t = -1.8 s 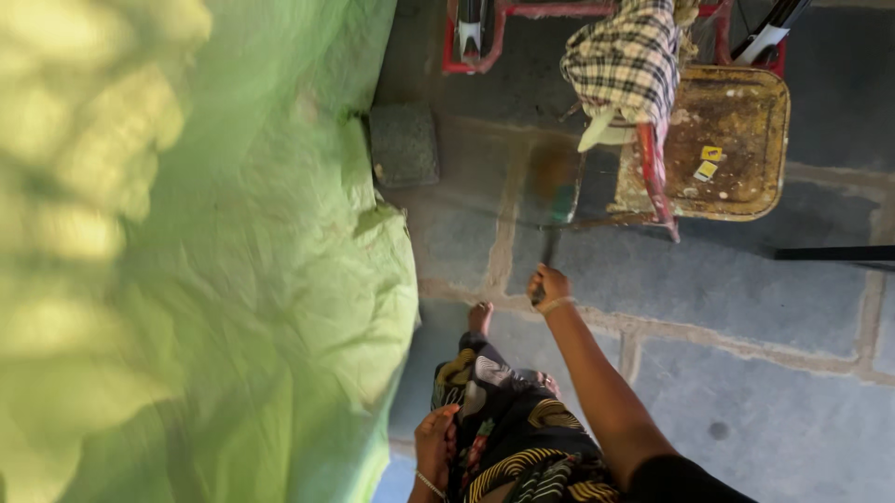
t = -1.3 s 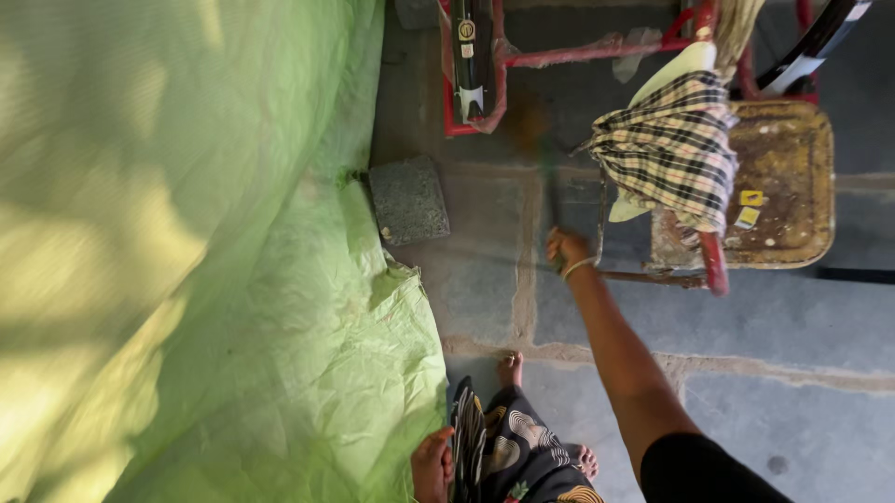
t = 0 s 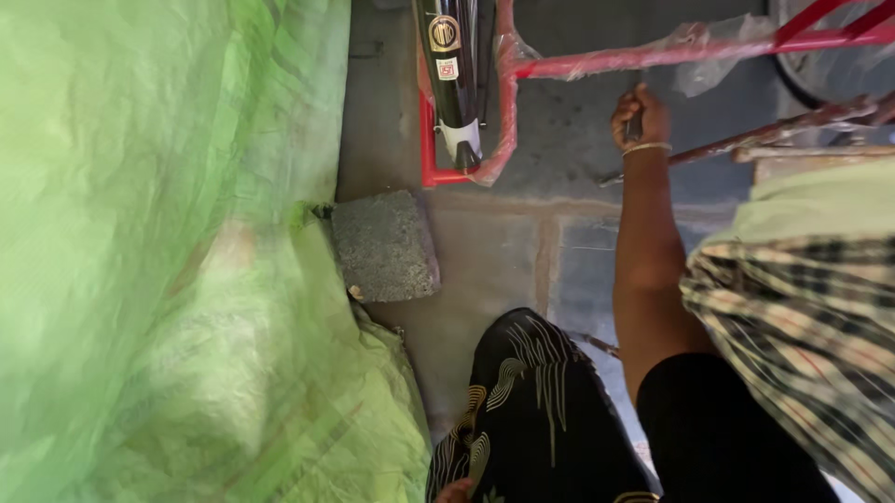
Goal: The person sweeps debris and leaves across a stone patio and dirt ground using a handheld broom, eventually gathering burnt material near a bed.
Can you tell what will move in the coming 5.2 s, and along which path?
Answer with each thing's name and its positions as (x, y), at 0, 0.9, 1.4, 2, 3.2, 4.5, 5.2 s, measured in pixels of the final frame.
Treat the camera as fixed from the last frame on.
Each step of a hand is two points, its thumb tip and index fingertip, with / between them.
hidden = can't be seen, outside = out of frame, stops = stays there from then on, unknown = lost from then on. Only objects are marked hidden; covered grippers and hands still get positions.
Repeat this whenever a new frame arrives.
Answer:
handheld broom with green collar: (633, 87) (620, 256) outside outside outside outside outside
left hand: (470, 473)/(478, 469) outside outside outside outside outside outside
right hand: (636, 80)/(635, 89) (551, 292)/(556, 302) outside outside outside outside outside

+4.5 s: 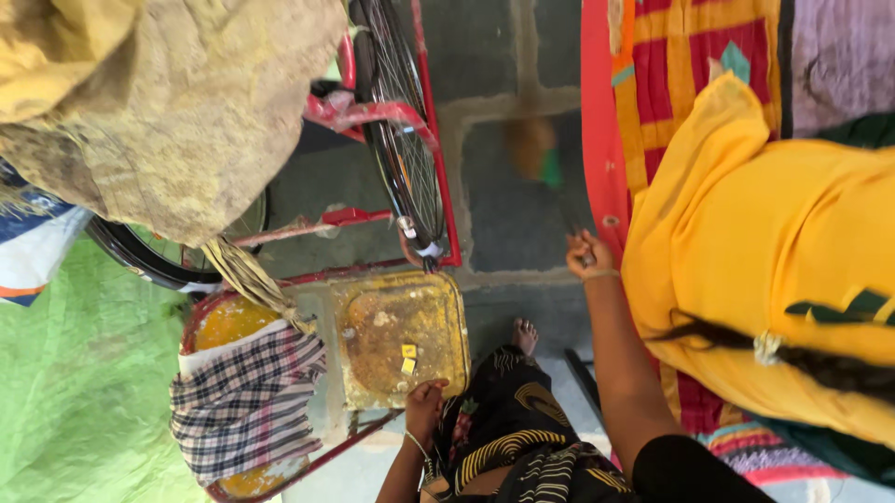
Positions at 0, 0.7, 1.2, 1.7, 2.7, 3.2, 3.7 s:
handheld broom with green collar: (552, 175) (459, 68) outside outside outside outside outside
left hand: (441, 383)/(449, 381) (449, 217)/(459, 219) (466, 140)/(476, 142) (477, 32)/(486, 38) outside outside outside
right hand: (578, 221)/(565, 228) (501, 111)/(503, 110) (543, 19)/(542, 26) outside outside outside outside

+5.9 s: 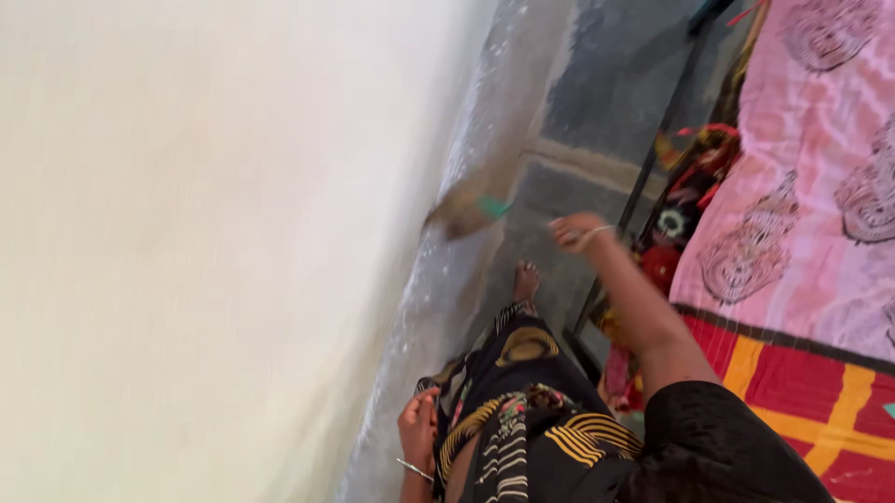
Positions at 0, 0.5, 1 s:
handheld broom with green collar: (495, 208) (558, 50) (675, 49)
left hand: (428, 397)/(437, 393) (462, 306)/(471, 305) (456, 292)/(464, 293)
right hand: (555, 228)/(552, 230) (576, 142)/(573, 144) (638, 116)/(632, 119)

